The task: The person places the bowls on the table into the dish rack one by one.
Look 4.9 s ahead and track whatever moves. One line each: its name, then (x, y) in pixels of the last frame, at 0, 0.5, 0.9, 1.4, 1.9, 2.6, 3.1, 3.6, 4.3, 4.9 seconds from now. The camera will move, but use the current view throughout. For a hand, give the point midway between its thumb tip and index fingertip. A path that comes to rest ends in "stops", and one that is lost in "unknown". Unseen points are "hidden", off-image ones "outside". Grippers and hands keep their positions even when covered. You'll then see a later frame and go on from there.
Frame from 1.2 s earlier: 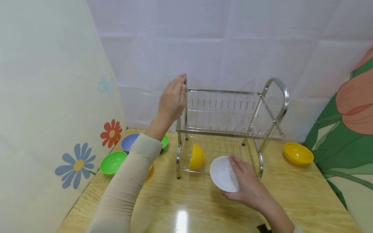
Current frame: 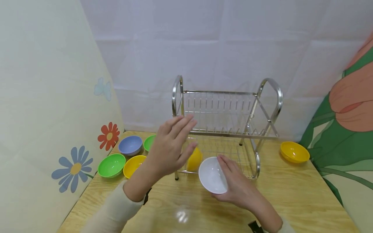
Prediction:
white plastic bowl: (213, 175) (212, 175) (212, 175) (209, 178) (207, 180) (204, 174) (208, 176) (209, 176) (211, 177) (213, 179)
left hand: (197, 132) (203, 166) (206, 176) (209, 179) (208, 180) (203, 176) (207, 178) (209, 177) (211, 179) (211, 180)
right hand: (217, 178) (217, 177) (215, 177) (212, 180) (209, 183) (222, 167) (222, 164) (220, 164) stops

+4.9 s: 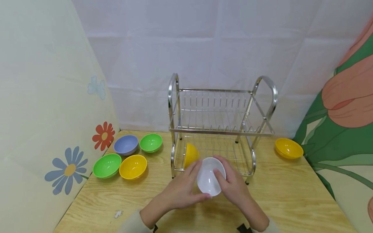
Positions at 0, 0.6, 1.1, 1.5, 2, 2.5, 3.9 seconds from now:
white plastic bowl: (210, 177) (215, 171) (216, 165) (213, 161) (211, 159) (208, 159) (202, 162)
left hand: (208, 178) (194, 166) (177, 150) (165, 134) (161, 112) (173, 91) (181, 80)
right hand: (216, 164) (220, 159) (220, 153) (217, 149) (213, 147) (210, 146) (202, 144)

